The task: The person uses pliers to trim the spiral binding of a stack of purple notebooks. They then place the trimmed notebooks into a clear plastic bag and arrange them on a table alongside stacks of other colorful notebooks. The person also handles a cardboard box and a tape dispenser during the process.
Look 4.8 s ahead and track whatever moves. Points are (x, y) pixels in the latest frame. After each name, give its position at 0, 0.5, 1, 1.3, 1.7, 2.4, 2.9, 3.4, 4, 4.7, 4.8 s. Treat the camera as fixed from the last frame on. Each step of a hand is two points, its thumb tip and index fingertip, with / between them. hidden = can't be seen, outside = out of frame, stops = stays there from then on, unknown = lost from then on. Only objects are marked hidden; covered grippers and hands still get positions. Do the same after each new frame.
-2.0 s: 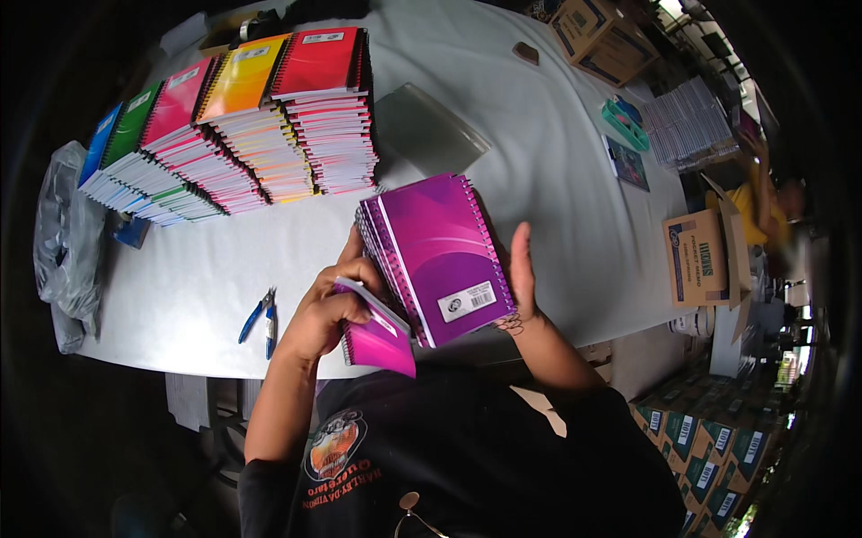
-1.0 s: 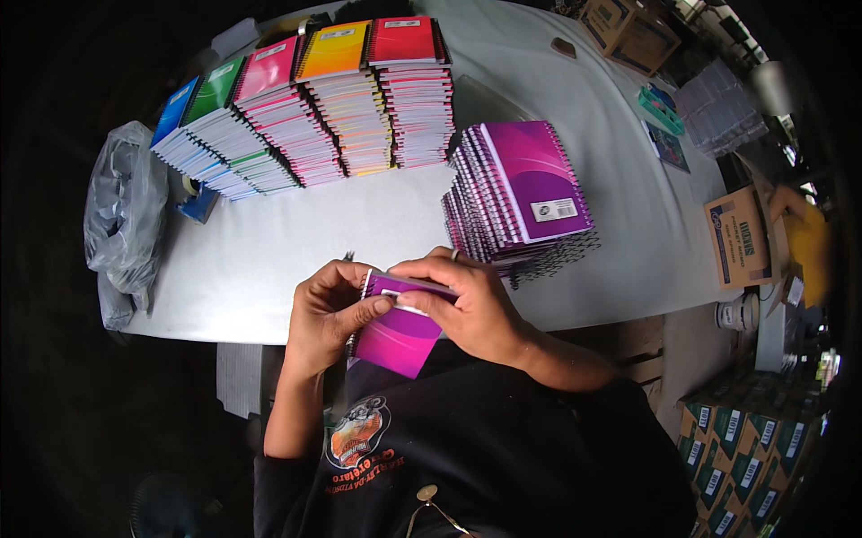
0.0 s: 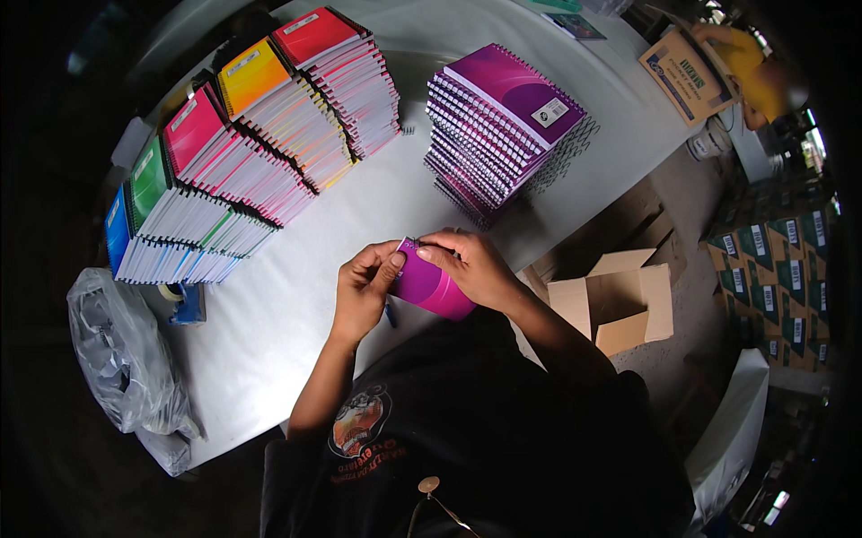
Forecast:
purple spiral notebook: (431, 282) (423, 277) (413, 291) (417, 295) (415, 302) (415, 297) (413, 292) (420, 290) (418, 286) (409, 287) (413, 290)
blue-handled pliers: (391, 313) (391, 313) (391, 313) (391, 313) (391, 313) (335, 284) (408, 298) (387, 289) (386, 301) (392, 291) (382, 292)
left hand: (401, 258)/(406, 246) (401, 267)/(403, 259) (394, 272)/(398, 265) (399, 270)/(404, 265) (393, 271)/(399, 268) (341, 306)/(326, 285) (400, 303)/(401, 298) (393, 301)/(404, 283) (385, 303)/(410, 298) (401, 307)/(386, 295) (387, 313)/(378, 292)
right hand: (421, 254)/(422, 245) (417, 259)/(417, 252) (409, 282)/(413, 262) (413, 274)/(414, 264) (408, 271)/(408, 269) (407, 276)/(419, 271) (420, 277)/(419, 266) (414, 264)/(419, 264) (415, 262)/(422, 258) (409, 271)/(412, 259) (413, 279)/(410, 257)

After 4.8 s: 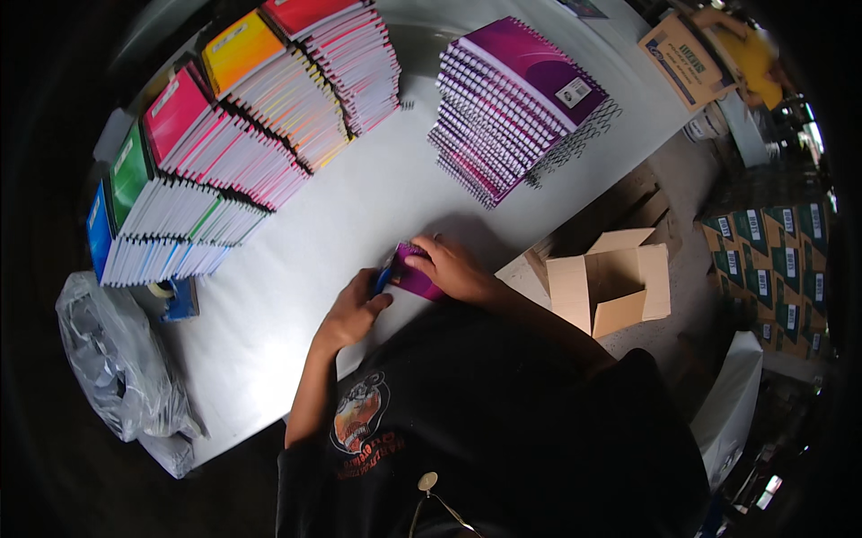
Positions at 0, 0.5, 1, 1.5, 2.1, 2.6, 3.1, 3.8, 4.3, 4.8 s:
purple spiral notebook: (415, 273) (444, 255) (524, 209) (563, 203) (472, 269) (419, 263) (421, 265) (428, 266) (424, 266) (423, 257)
blue-handled pliers: (384, 277) (296, 268) (296, 268) (296, 268) (296, 268) (295, 267) (407, 267) (397, 267) (388, 262) (349, 269)
left hand: (390, 298)/(378, 276) (407, 249)/(402, 232) (498, 220)/(488, 196) (547, 193)/(524, 182) (413, 204)/(391, 179) (303, 274)/(302, 281) (386, 259)/(426, 257) (378, 257)/(417, 261) (397, 277)/(382, 279) (367, 220)/(358, 217)
right hand: (414, 261)/(411, 238) (464, 231)/(456, 214) (548, 205)/(549, 172) (575, 189)/(573, 159) (501, 248)/(483, 223) (395, 240)/(393, 235) (399, 237)/(398, 233) (397, 241)/(396, 237) (396, 243)/(397, 237) (457, 240)/(444, 209)

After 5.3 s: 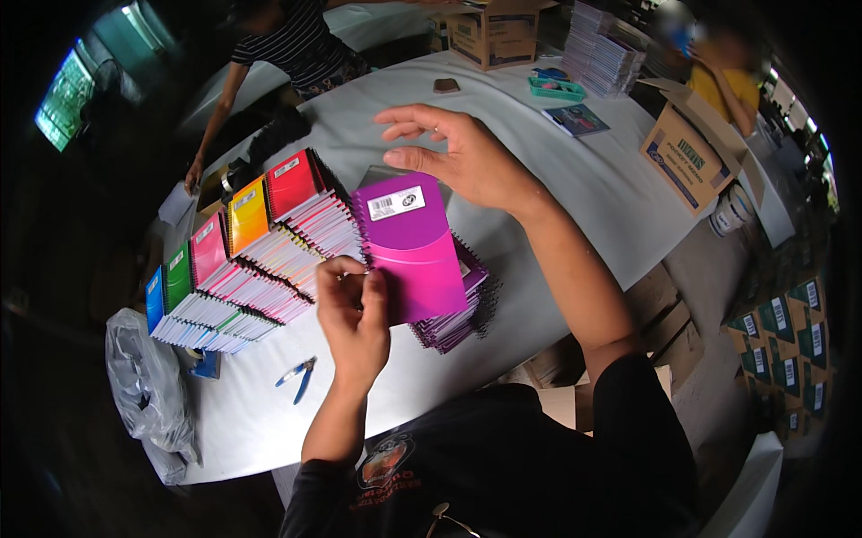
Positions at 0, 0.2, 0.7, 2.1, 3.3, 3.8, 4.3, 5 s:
purple spiral notebook: (411, 249) (439, 257) (429, 253) (398, 291) (450, 223) (441, 224) (416, 232) (400, 235)
stack of purple spiral notebooks: (444, 303) (444, 303) (436, 277) (407, 302) (454, 264) (450, 260) (427, 265) (411, 269)
left hand: (380, 273)/(361, 270) (407, 294)/(385, 282) (431, 301)/(397, 276) (385, 339)/(411, 322) (375, 298)/(407, 295) (414, 345)/(403, 310) (415, 344)/(413, 326) (421, 335)/(409, 315)
right hand: (389, 163)/(382, 126) (414, 189)/(401, 179) (416, 169)/(384, 195) (419, 260)/(416, 288) (507, 286)/(496, 271) (466, 341)/(463, 295) (465, 336)/(453, 296) (465, 329)/(447, 277)

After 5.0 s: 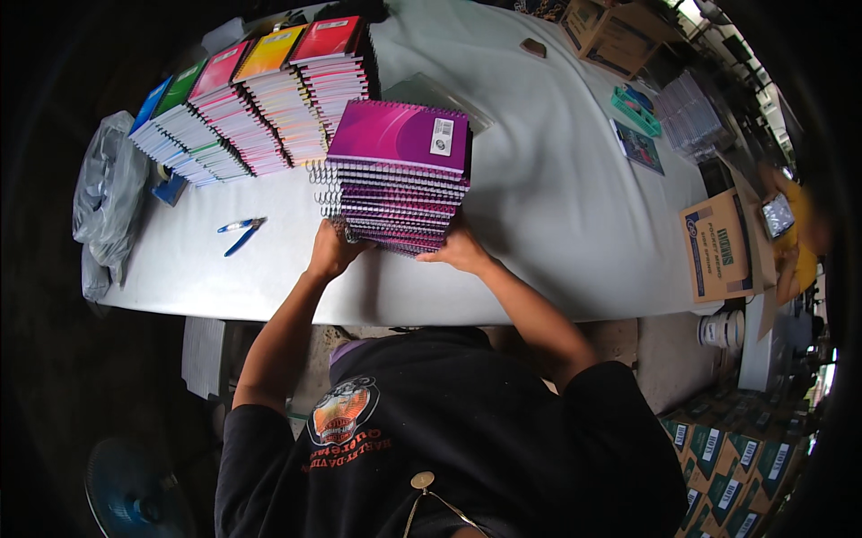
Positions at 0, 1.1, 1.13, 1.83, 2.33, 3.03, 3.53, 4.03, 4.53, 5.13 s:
purple spiral notebook: (400, 136) (384, 153) (385, 153) (403, 148) (377, 135) stops
blue-handled pliers: (244, 233) (244, 233) (244, 233) (244, 233) (254, 244) (280, 262) (381, 274) (385, 299) (377, 276) (375, 270)
left hand: (372, 245)/(370, 219) (322, 226)/(323, 205) (321, 227)/(320, 205) (306, 175)/(308, 168) (265, 250)/(247, 229) (285, 272)/(291, 273) (369, 258)/(394, 259) (397, 316)/(406, 302) (368, 260)/(397, 267) (367, 256)/(394, 264)
right hand: (417, 261)/(426, 201) (402, 255)/(438, 190) (403, 257)/(440, 188) (425, 204)/(465, 143) (348, 272)/(362, 195) (372, 231)/(371, 223) (363, 236)/(361, 230) (361, 230)/(362, 230) stops

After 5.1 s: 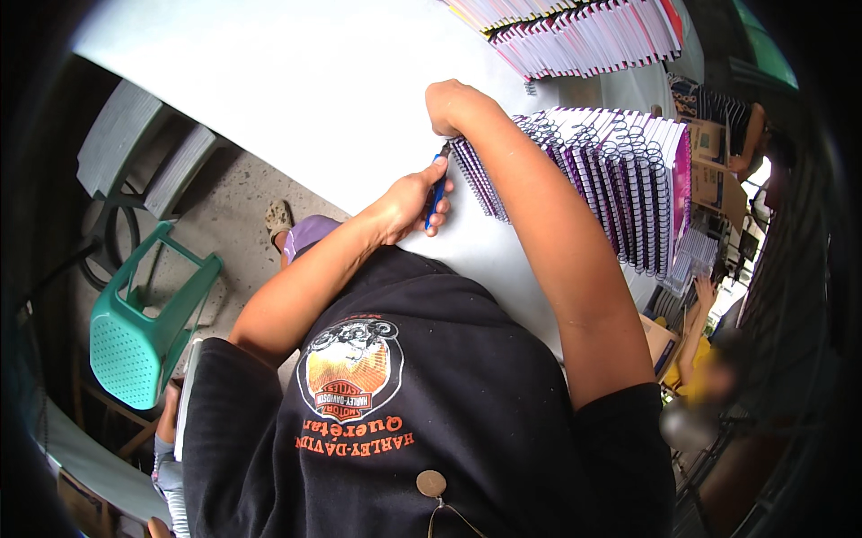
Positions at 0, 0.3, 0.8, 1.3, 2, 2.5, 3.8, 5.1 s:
blue-handled pliers: (438, 183) (439, 187) (445, 188) (450, 192) (452, 190) (453, 194) (454, 192) (465, 202)
left hand: (442, 163)/(457, 191) (448, 161)/(460, 189) (451, 161)/(464, 194) (460, 162)/(470, 195) (465, 160)/(472, 191) (466, 164)/(472, 199) (467, 165)/(475, 197) (478, 172)/(486, 206)
right hand: (449, 124)/(443, 121) (452, 127)/(449, 127) (453, 121)/(450, 120) (456, 118)/(454, 121) (474, 136)/(462, 133) (475, 135)/(461, 130) (490, 138)/(469, 140) (497, 137)/(481, 132)

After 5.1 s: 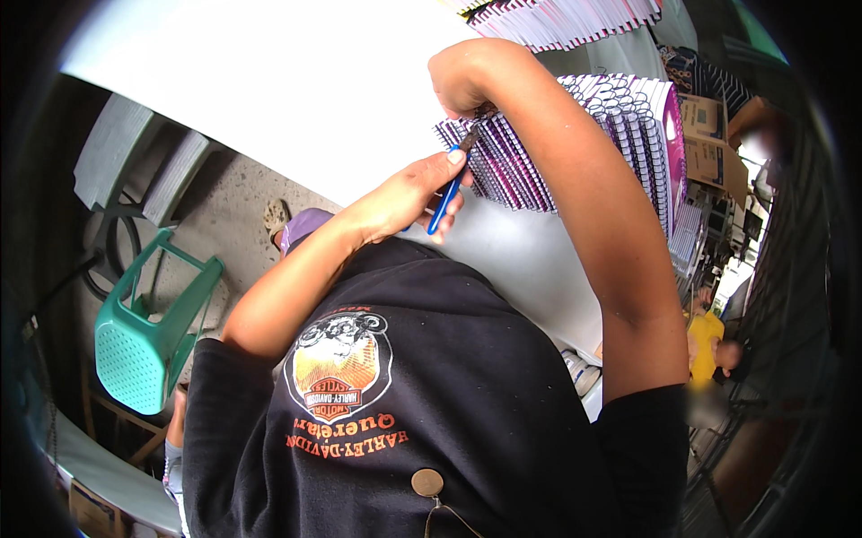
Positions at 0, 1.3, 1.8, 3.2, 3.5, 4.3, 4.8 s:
blue-handled pliers: (448, 180) (469, 167) (468, 168) (485, 174) (495, 176) (494, 173) (508, 180)
left hand: (459, 149)/(472, 185) (477, 133)/(497, 174) (476, 136)/(494, 177) (493, 136)/(504, 187) (506, 130)/(524, 176) (500, 131)/(517, 183) (506, 130)/(536, 184)
right hand: (478, 113)/(462, 111) (472, 110)/(453, 111) (494, 110)/(485, 99) (509, 100)/(487, 94) (511, 99)/(487, 92) (523, 99)/(496, 82) (534, 97)/(509, 70)

